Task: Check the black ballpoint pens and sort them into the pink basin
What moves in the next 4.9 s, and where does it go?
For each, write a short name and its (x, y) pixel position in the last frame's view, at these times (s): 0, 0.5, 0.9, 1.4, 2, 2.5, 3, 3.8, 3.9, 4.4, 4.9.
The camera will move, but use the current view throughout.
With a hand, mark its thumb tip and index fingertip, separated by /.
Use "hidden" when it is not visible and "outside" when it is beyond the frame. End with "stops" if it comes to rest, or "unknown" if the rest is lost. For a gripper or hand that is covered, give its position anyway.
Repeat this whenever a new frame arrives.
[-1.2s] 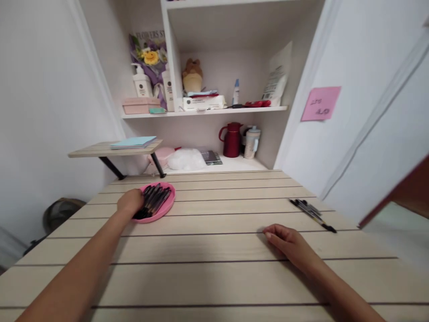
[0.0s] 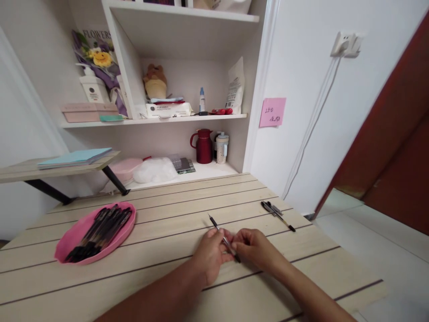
black ballpoint pen: (224, 239) (220, 243) (220, 247) (223, 240) (225, 235) (224, 234) (223, 241) (223, 254) stops
small silver pen tip: hidden hidden hidden (239, 212) (233, 218) (234, 217) (234, 225) (236, 232) (236, 232) (234, 235) (232, 234)
left hand: (225, 228)/(228, 234) (220, 231)/(223, 238) (225, 234)/(230, 243) (230, 240)/(236, 246) (231, 236)/(236, 243) (229, 235)/(236, 240) (230, 241)/(237, 246) (228, 253)/(235, 261) stops
right hand: (238, 240)/(241, 245) (275, 214)/(278, 216) (266, 223)/(265, 225) (240, 212)/(241, 213) (234, 216)/(235, 219) (237, 216)/(233, 212) (236, 223)/(237, 223) (237, 233)/(239, 234) (236, 234)/(242, 238) (234, 236)/(238, 239) (233, 233)/(234, 238)

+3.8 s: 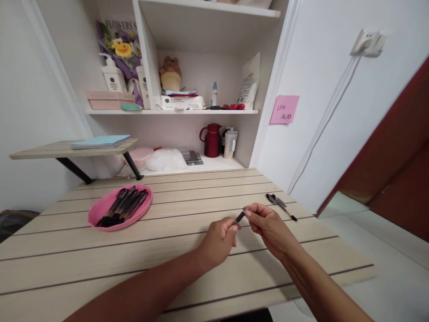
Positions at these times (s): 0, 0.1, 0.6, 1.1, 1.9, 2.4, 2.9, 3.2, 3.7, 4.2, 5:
black ballpoint pen: (234, 225) (234, 226) (233, 227) (232, 227) (228, 221) (224, 223) (224, 223) (224, 222) (225, 223) (226, 223) (132, 194)
pen cap with black clip: (270, 199) (270, 199) (270, 199) (270, 199) (270, 199) (270, 196) (250, 204) (246, 195) (236, 206) (235, 210) (141, 183)
small silver pen tip: (245, 211) (245, 211) (243, 213) (241, 213) (236, 210) (232, 210) (232, 209) (233, 209) hidden hidden hidden
left hand: (237, 227)/(242, 235) (237, 228)/(242, 236) (236, 230)/(242, 237) (235, 228)/(240, 235) (231, 224)/(233, 233) (226, 226)/(231, 232) (226, 224)/(231, 231) (227, 224)/(232, 231) (229, 227)/(234, 232) (231, 226)/(238, 231) (139, 196)/(140, 201)
right hand: (246, 211)/(247, 213) (245, 212)/(250, 217) (244, 213)/(246, 217) (242, 212)/(243, 217) (237, 208)/(235, 211) (269, 197)/(273, 199) (254, 207)/(253, 203) (243, 196)/(247, 196) (236, 206)/(237, 204) (232, 209)/(233, 207) unknown

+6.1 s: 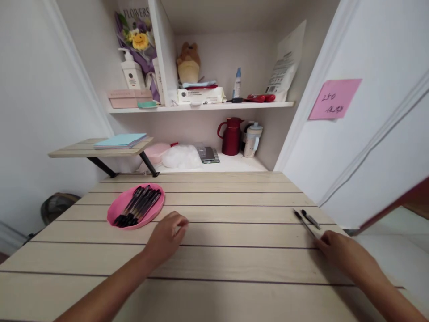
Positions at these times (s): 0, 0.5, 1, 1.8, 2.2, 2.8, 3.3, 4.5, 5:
black ballpoint pen: (310, 230) (231, 230) (224, 233) (214, 220) (213, 219) (212, 220) (212, 219) (210, 217) (210, 216)
pen cap with black clip: (310, 218) (310, 218) (305, 218) (231, 207) hidden hidden hidden hidden hidden
left hand: (188, 228)/(190, 228) (235, 220)/(237, 231) (229, 225)/(231, 234) (215, 219)/(220, 220) (213, 219)/(220, 220) (213, 217)/(219, 219) stops
right hand: (312, 238)/(321, 249) (286, 229)/(287, 228) (308, 221)/(310, 226) (231, 201)/(232, 204) (217, 192)/(219, 191) (216, 195)/(218, 193) (214, 197)/(216, 194) (214, 198)/(214, 200) (214, 200)/(212, 200)

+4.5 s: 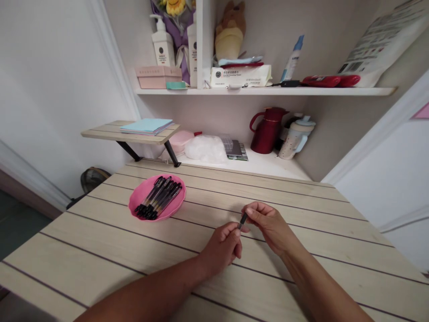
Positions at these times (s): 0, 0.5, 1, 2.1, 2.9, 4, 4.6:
black ballpoint pen: (238, 229) (238, 228) (238, 228) (236, 227) (239, 229) (235, 229) (168, 194)
pen cap with black clip: hidden hidden hidden (263, 221) (258, 202) (241, 217) (175, 187)
left hand: (240, 230)/(248, 231) (241, 230)/(248, 232) (241, 230)/(248, 232) (240, 229)/(246, 230) (242, 232)/(249, 234) (239, 231)/(245, 235) (169, 199)/(172, 199)
right hand: (248, 210)/(246, 210) (248, 212)/(243, 209) (248, 211)/(244, 211) (258, 208)/(260, 209) (262, 198)/(261, 194) (241, 212)/(239, 210) (257, 244)/(253, 247)

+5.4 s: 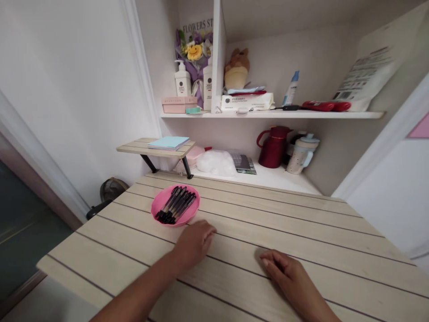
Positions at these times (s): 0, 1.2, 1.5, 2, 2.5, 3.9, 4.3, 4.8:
pink plastic basin: (176, 205) (176, 205) (176, 205) (176, 205) (177, 203) (181, 224) (179, 226) (178, 227)
left hand: (206, 226)/(210, 225) (211, 197)/(213, 180) (211, 196)/(210, 174) (212, 197)/(210, 175) (194, 196)/(192, 195) (168, 207)/(173, 199) (185, 245)/(179, 205) (176, 245)/(182, 208)
right hand: (266, 259)/(267, 268) (302, 212)/(325, 193) (309, 209)/(356, 188) (306, 209)/(352, 190) (280, 235)/(286, 244) (264, 259)/(266, 266) (261, 284)/(262, 285) (260, 289)/(259, 290)

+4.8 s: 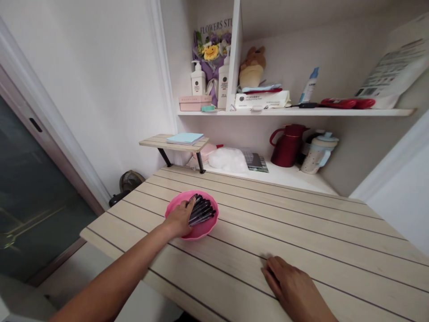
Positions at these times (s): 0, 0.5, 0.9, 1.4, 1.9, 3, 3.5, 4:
left hand: (191, 229)/(196, 198) (184, 236)/(195, 204) (197, 237)/(198, 206) (249, 269)/(256, 274) (251, 197)/(255, 206) (236, 173)/(233, 193) unknown
right hand: (268, 271)/(267, 273) (267, 270)/(269, 276) (268, 268)/(269, 275) (267, 268)/(271, 276) (296, 210)/(298, 226) (351, 193)/(330, 210) (337, 193)/(321, 210) (268, 229)/(260, 224)

